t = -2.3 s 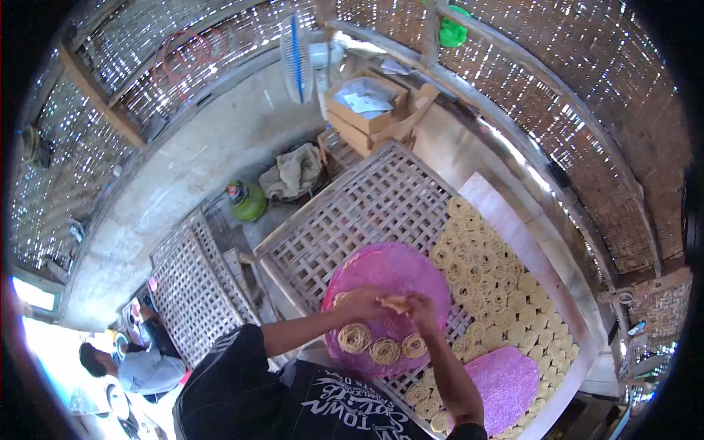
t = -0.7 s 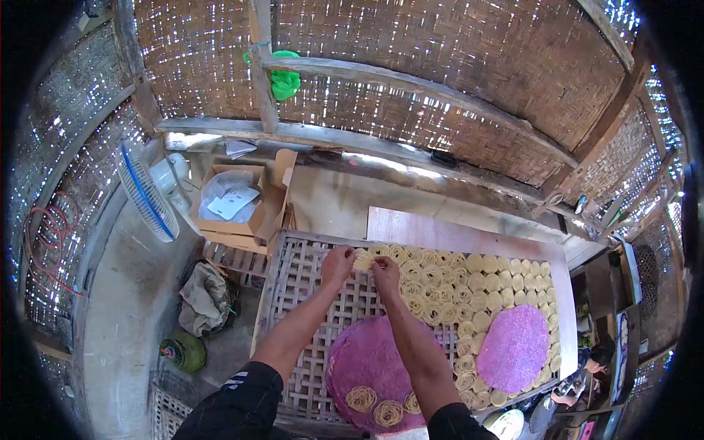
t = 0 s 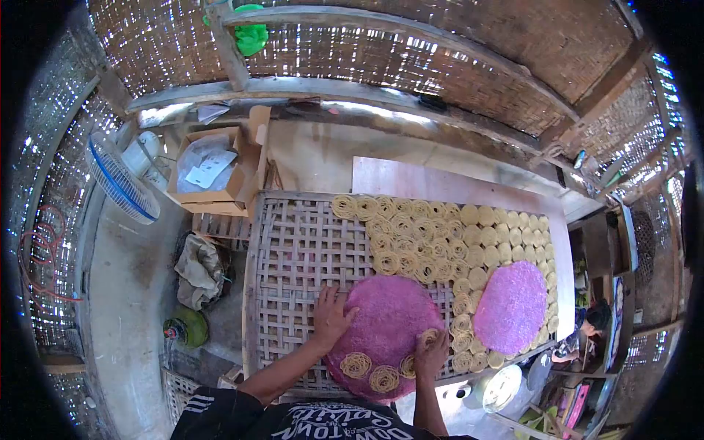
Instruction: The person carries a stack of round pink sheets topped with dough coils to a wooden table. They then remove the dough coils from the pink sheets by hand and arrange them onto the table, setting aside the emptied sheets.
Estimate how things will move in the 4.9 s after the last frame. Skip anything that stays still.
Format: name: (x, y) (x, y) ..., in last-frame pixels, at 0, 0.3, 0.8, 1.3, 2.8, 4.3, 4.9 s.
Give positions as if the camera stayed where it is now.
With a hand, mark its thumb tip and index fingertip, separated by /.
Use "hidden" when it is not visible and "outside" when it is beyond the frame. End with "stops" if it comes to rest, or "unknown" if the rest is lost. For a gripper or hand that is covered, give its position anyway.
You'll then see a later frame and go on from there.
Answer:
round purple-pink sheet: (385, 333) (386, 336) (387, 336) (387, 337) (317, 333) stops
yellow dough coil: (384, 378) (384, 378) (384, 378) (384, 378) (384, 378) (384, 378) (349, 362)
yellow dough coil: (409, 365) (409, 365) (409, 365) (409, 365) (409, 365) (343, 226) (343, 225)
yellow dough coil: (429, 339) (430, 337) (430, 337) (430, 337) (359, 236) hidden (365, 226)
left hand: (358, 311)/(345, 294) (355, 314)/(343, 303) (355, 321)/(346, 308) (356, 324)/(345, 313) (353, 230)/(348, 228) (340, 223)/(333, 217) (334, 329)/(331, 319)
right hand: (420, 338)/(446, 329) (419, 337)/(447, 332) (418, 337)/(444, 331) (419, 337)/(442, 329) (365, 228)/(364, 223) (348, 223)/(352, 215) (355, 379)/(354, 364)

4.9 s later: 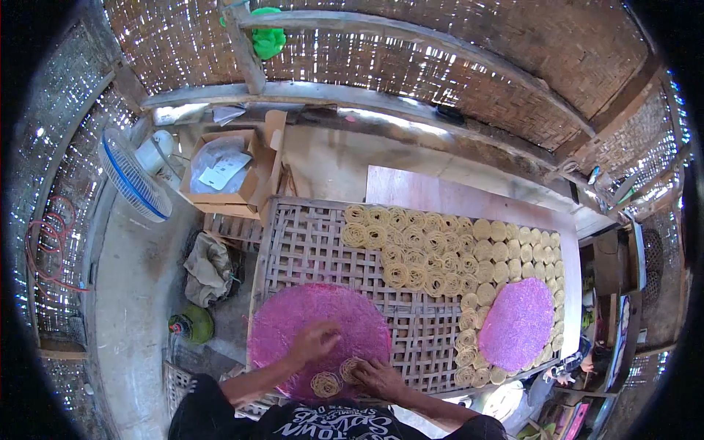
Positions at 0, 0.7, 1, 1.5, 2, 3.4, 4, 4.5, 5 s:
round purple-pink sheet: (319, 335) (319, 335) (319, 335) (319, 335) (319, 335) (319, 335) (395, 323) (540, 340) (524, 328)
yellow dough coil: (326, 384) (326, 384) (326, 384) (326, 384) (326, 388) (354, 257) stops
yellow dough coil: (352, 371) (359, 358) (370, 295) (373, 258) stops
left hand: (339, 338)/(337, 328) (358, 366)/(358, 355) (369, 292)/(363, 286) (357, 268)/(354, 256) (319, 373)/(321, 366) (331, 262)/(329, 252) (304, 284)/(304, 275) (356, 343)/(360, 325) (358, 336)/(364, 326)
right hand: (356, 388)/(357, 374) (366, 359)/(365, 357) (379, 291)/(377, 289) (373, 273)/(384, 261) (331, 390)/(327, 376) (363, 282)/(375, 276) (462, 333)/(459, 333) (519, 369)/(518, 371) (457, 339)/(463, 335)

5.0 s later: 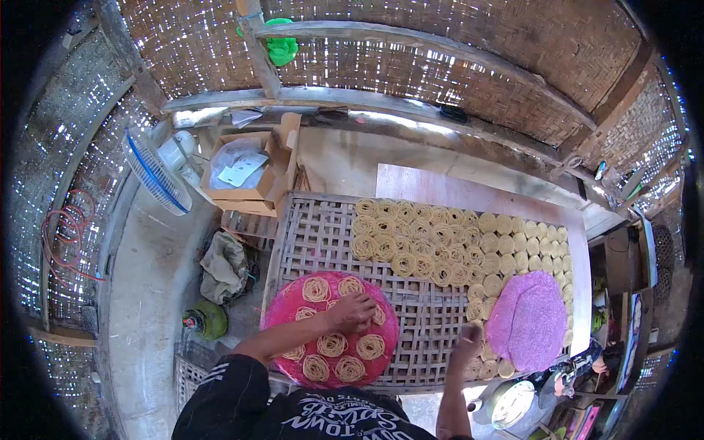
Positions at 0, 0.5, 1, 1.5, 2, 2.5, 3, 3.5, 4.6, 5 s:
yellow dough coil: (375, 315) (358, 247) (349, 207) stops
yellow dough coil: (351, 288) (351, 288) (351, 288) (351, 288) (351, 288) (348, 288) (350, 283) (361, 272) (349, 223) (349, 223)
yellow dough coil: (316, 289) (316, 289) (316, 289) (316, 289) (316, 289) (316, 289) (316, 289) (316, 289) (313, 286) (340, 249)
left hand: (366, 322)/(372, 312) (348, 239)/(349, 236) (344, 210)/(356, 213) outside unknown
right hand: (463, 327)/(470, 324) (363, 241)/(363, 242) (357, 230)/(363, 217) (366, 283)/(372, 275) (369, 292)/(375, 284) (337, 298)/(347, 284) (346, 289)/(355, 284) (372, 262)/(365, 266) (317, 298)/(316, 287) (345, 242)/(346, 245)

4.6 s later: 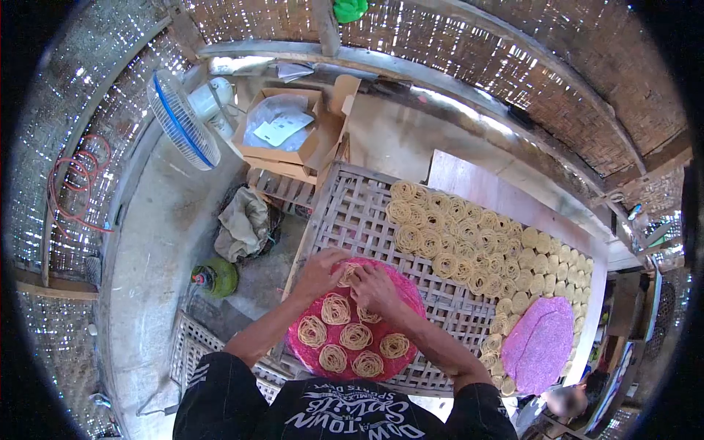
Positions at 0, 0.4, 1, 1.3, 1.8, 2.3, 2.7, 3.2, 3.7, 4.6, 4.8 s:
yellow dough coil: (349, 274) (384, 236) (392, 231) stops
yellow dough coil: (368, 311) (368, 311) (370, 307) (368, 305) (385, 205) (386, 188) stops
yellow dough coil: (336, 309) (336, 309) (336, 309) (336, 309) (336, 309) (336, 309) (333, 305) (377, 220) (379, 205) stops
yellow dough coil: (355, 337) (355, 337) (355, 337) (355, 337) (355, 337) (355, 337) (355, 337) (355, 337) (355, 337) (374, 238) (372, 226)
left hand: (346, 266)/(349, 257) (377, 236)/(375, 224) (358, 266)/(355, 255) (369, 292)/(366, 281) (377, 204)/(373, 200) (337, 223)/(336, 212) (329, 266)/(329, 255) (369, 217)/(364, 208) (349, 242)/(345, 229) (364, 236)/(362, 233) (365, 224)/(358, 214)
right hand: (351, 287)/(352, 276) (392, 232)/(392, 235) (377, 327)/(375, 313) (377, 315)/(372, 301) (394, 203)/(396, 196) (354, 295)/(355, 276) (339, 318)/(335, 305) (382, 215)/(384, 211) (370, 300)/(374, 287) (380, 234)/(381, 230) (377, 223)/(385, 216)

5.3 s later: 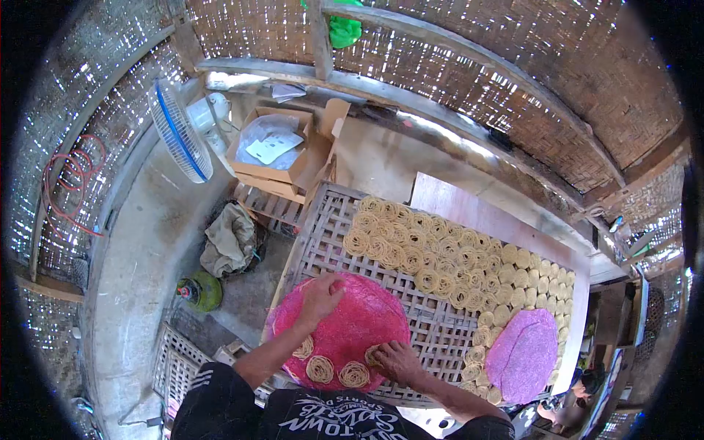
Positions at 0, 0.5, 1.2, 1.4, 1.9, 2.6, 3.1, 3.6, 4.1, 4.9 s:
yellow dough coil: (375, 355) (374, 356) (353, 216) (352, 204) stops
yellow dough coil: (301, 346) (301, 346) (301, 346) (301, 346) (297, 342) (296, 339) (298, 334) (296, 333) (314, 304) (344, 220)
left hand: (344, 290)/(341, 280) (366, 312)/(365, 303) (349, 217)/(345, 212) (348, 203)/(343, 194) (301, 265)/(300, 254) (294, 298)/(293, 290) (312, 290)/(317, 291) (287, 293)/(289, 285) (306, 298)/(308, 293) (316, 232)/(317, 222)
right hand: (378, 367)/(378, 356) (379, 371)/(373, 358) (357, 213)/(361, 212) (359, 199)/(365, 196) (307, 362)/(300, 342) (305, 357)/(296, 344) (325, 286)/(321, 294) (299, 338)/(301, 323) (314, 301)/(317, 296) (352, 265)/(356, 260)

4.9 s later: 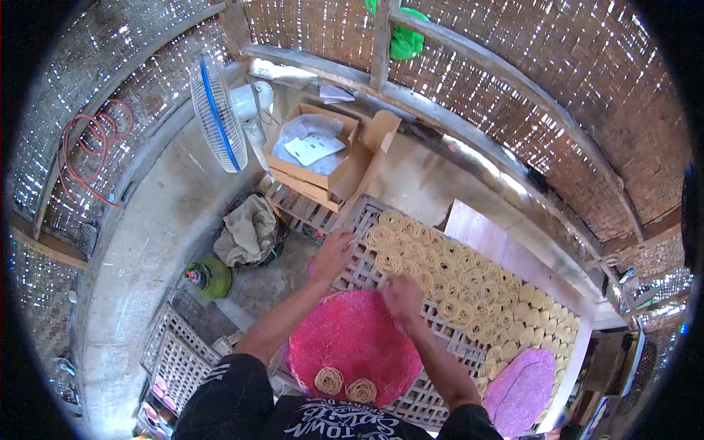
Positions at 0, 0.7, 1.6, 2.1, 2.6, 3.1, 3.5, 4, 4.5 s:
yellow dough coil: (361, 392) (362, 390) (371, 261) stops
yellow dough coil: (328, 381) (328, 381) (328, 381) (326, 382) (324, 384) (352, 387) (372, 295) (373, 211) (370, 213)
left hand: (352, 247)/(355, 236) (352, 343)/(355, 335) (366, 260)/(361, 251) (331, 294)/(326, 281) (327, 345)/(326, 335) (330, 348)/(328, 338) (363, 289)/(367, 286) (365, 214)/(362, 204) (319, 298)/(318, 289)
right hand: (383, 285)/(387, 281) (358, 398)/(359, 383) (378, 257)/(383, 252) (329, 393)/(322, 375) (326, 387)/(320, 371) (357, 386)/(361, 376) (376, 308)/(380, 298) (380, 214)/(387, 204) (393, 307)/(408, 295)

